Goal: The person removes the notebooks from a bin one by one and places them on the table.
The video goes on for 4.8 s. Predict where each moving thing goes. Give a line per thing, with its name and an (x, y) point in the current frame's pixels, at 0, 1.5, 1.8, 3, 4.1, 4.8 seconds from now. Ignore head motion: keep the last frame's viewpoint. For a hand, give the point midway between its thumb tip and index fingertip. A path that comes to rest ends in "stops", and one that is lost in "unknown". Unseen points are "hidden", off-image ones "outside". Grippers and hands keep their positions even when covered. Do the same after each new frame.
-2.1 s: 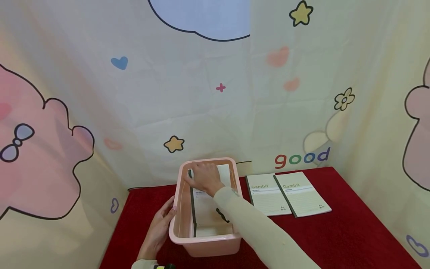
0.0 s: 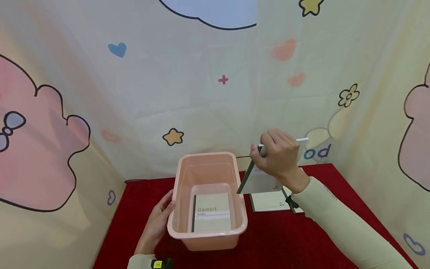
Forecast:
white Gambit notebook: (270, 170) (284, 225) (285, 226) (285, 235) stops
right hand: (260, 145) (259, 193) (257, 195) (254, 206) (250, 185) (230, 164)

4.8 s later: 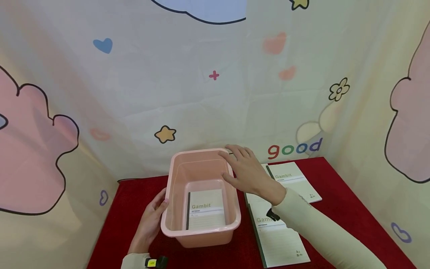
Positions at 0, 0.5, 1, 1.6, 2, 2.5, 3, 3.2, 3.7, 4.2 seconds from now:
right hand: (223, 161) (196, 161) (190, 164) (191, 174) (192, 187) (194, 195) (198, 196) (200, 196) (193, 194) (189, 194)

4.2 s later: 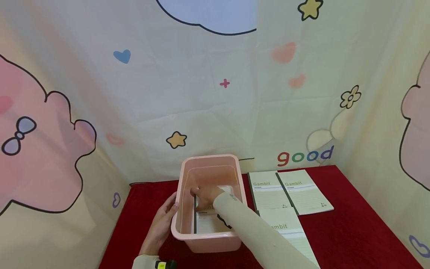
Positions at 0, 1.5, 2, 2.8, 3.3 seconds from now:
white Gambit notebook: (213, 214) (213, 208) (214, 198) (212, 180) (225, 156)
right hand: (198, 199) (196, 179) (195, 172) (192, 158) (205, 135)

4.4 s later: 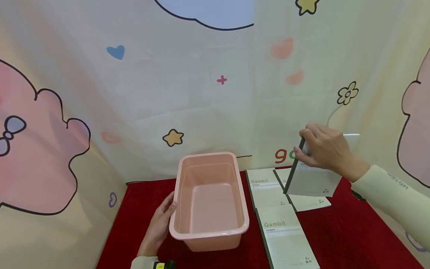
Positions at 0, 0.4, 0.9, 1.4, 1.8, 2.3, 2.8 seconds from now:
white Gambit notebook: (320, 168) (333, 195) (342, 227) (341, 234) (336, 232) (332, 235) (333, 239)
right hand: (296, 140) (305, 171) (309, 198) (305, 203) (297, 200) (291, 203) (292, 204)

